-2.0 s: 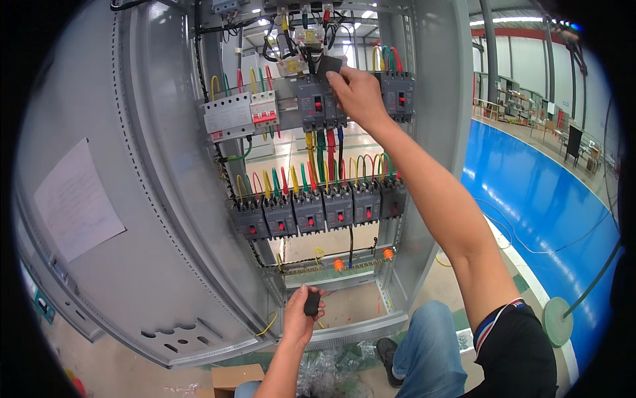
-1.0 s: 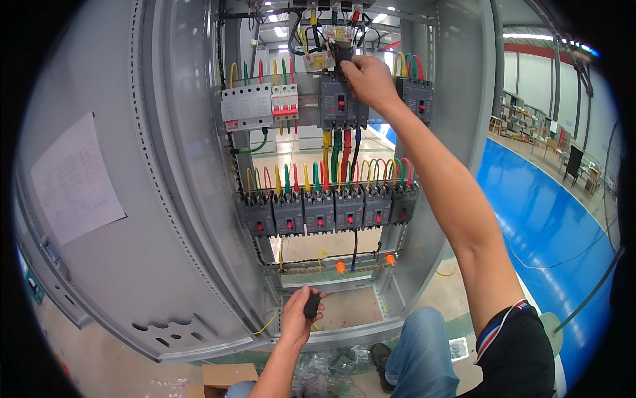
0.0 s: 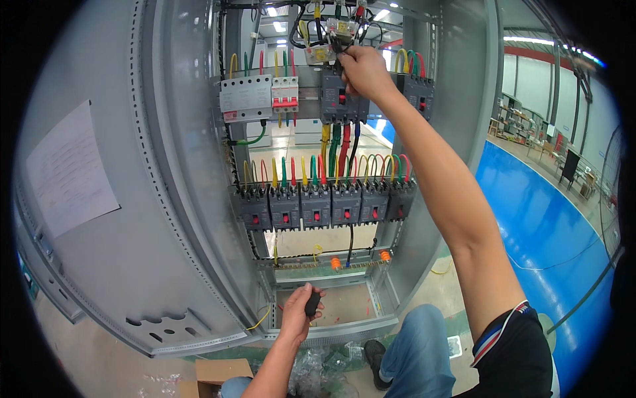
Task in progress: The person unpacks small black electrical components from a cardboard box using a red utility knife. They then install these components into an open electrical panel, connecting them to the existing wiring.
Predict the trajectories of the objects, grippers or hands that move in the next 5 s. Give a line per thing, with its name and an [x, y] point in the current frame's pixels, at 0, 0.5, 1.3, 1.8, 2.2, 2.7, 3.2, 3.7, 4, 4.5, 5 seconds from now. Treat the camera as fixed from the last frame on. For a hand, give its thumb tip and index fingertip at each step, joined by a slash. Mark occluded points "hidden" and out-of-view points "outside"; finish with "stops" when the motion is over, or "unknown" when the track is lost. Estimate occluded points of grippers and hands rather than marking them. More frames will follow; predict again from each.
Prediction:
stack of black insulating plates: [312, 302] [319, 304] [323, 304] [320, 306] [322, 307] [319, 307] [324, 307] [323, 309] [329, 310] [331, 308] [298, 143]
left hand: [307, 285]/[317, 291] [314, 286]/[323, 292] [319, 287]/[325, 294] [318, 289]/[325, 295] [321, 290]/[327, 296] [320, 290]/[325, 295] [323, 291]/[328, 296] [325, 292]/[330, 297] [331, 294]/[336, 299] [333, 294]/[336, 299] [313, 142]/[300, 125]

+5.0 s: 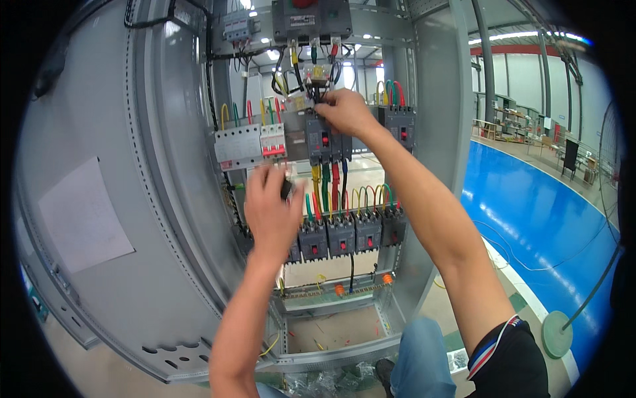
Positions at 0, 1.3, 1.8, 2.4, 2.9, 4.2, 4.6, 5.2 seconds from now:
stack of black insulating plates: [286, 188] [281, 80] hidden hidden hidden [291, 84] [290, 89] [287, 96]
left hand: [300, 186]/[286, 172] [298, 93]/[291, 75] stops

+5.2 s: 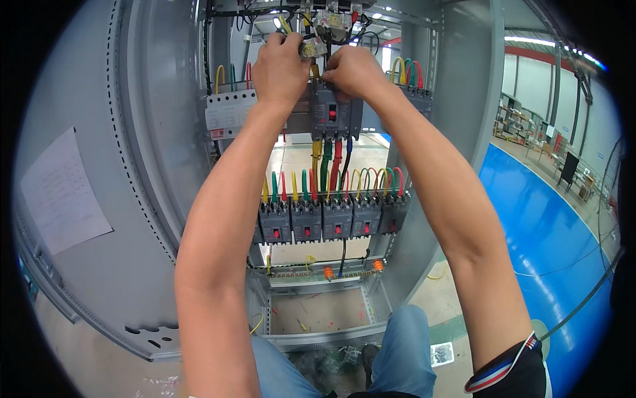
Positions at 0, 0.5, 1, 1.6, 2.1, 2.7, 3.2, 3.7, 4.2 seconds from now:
stack of black insulating plates: [294, 62] [290, 70] [333, 219] [322, 141] [324, 86] [327, 34] [330, 34] hidden hidden
black insulating barrier plate: hidden hidden hidden [373, 154] [360, 78] [364, 59] [359, 78] [349, 88] [374, 86]
left hand: [307, 58]/[299, 40] [308, 68]/[294, 55] [324, 190]/[344, 199] [341, 138]/[331, 127] [335, 76]/[339, 62] [330, 56]/[338, 38] stops
right hand: [325, 74]/[331, 72] [332, 113]/[337, 108] [337, 236]/[336, 198] [380, 156]/[379, 173] [372, 73]/[364, 81] [373, 57]/[365, 61] [366, 81]/[370, 78] [346, 97]/[359, 87] [371, 77]/[376, 83]

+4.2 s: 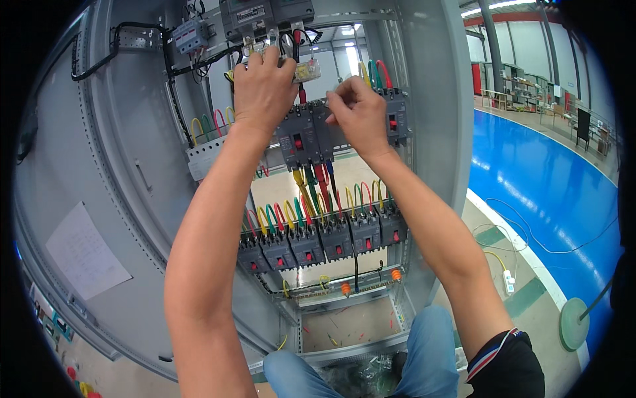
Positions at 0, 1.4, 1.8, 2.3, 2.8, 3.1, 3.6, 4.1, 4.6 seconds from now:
black insulating barrier plate: [335, 102] [311, 92] [310, 93] [313, 94] [317, 97] [311, 90] [311, 86] [315, 90] [312, 84]
right hand: [330, 95]/[337, 99] [317, 99]/[319, 92] [317, 99]/[321, 94] [318, 100]/[325, 97] [320, 108]/[317, 85] [312, 101]/[308, 78] [309, 95]/[321, 96] [315, 92]/[325, 96] [311, 87]/[320, 91]

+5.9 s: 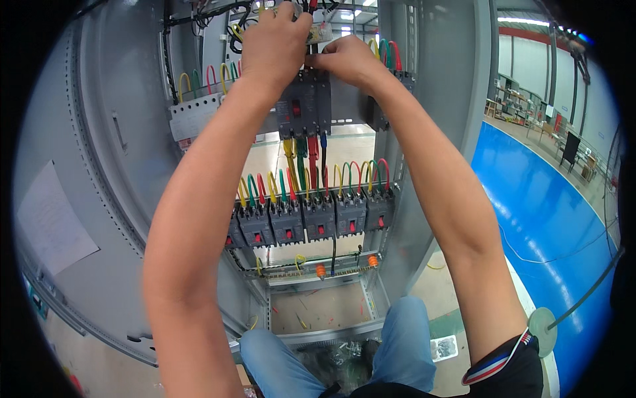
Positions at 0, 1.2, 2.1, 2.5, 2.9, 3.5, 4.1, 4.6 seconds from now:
stack of black insulating plates: hidden hidden hidden hidden hidden hidden [246, 74] [267, 223]
left hand: [299, 36]/[298, 28] [310, 49]/[297, 25] [299, 43]/[294, 22] [303, 34]/[293, 23] [302, 35]/[299, 23] [306, 37]/[296, 17] [274, 57]/[262, 53] [246, 194]/[281, 195]
right hand: [304, 64]/[323, 69] [306, 77]/[316, 70] [300, 61]/[313, 61] [304, 53]/[311, 57] [298, 55]/[309, 57] [310, 65]/[314, 65] [304, 73]/[316, 73] [295, 124]/[304, 93]

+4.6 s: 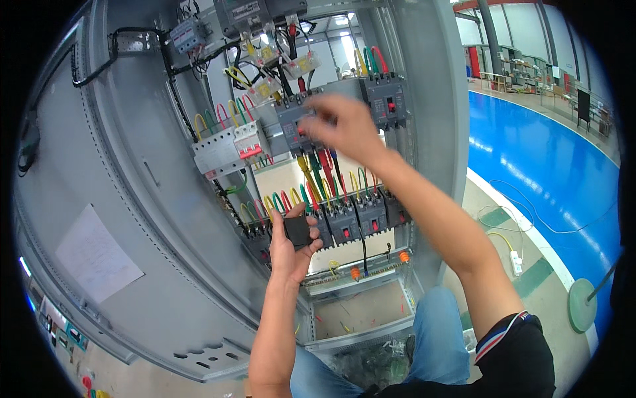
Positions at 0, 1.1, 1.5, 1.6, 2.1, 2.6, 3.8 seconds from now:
stack of black insulating plates: [297, 231] [321, 219] [322, 200] [320, 188] hidden hidden hidden
black insulating barrier plate: hidden [357, 202] [360, 181] [350, 178] [360, 114] [312, 84] [305, 83]
left hand: [274, 208]/[306, 204] [344, 209]/[339, 206] [333, 189]/[337, 180] [330, 182]/[337, 170] [304, 92]/[301, 71] [292, 59]/[290, 40] [290, 64]/[291, 43]
right hand: [305, 141]/[308, 112] [363, 200]/[354, 193] [376, 170]/[352, 170] [370, 167]/[349, 165] [365, 124]/[368, 130] [319, 94]/[325, 84] [312, 91]/[316, 82]

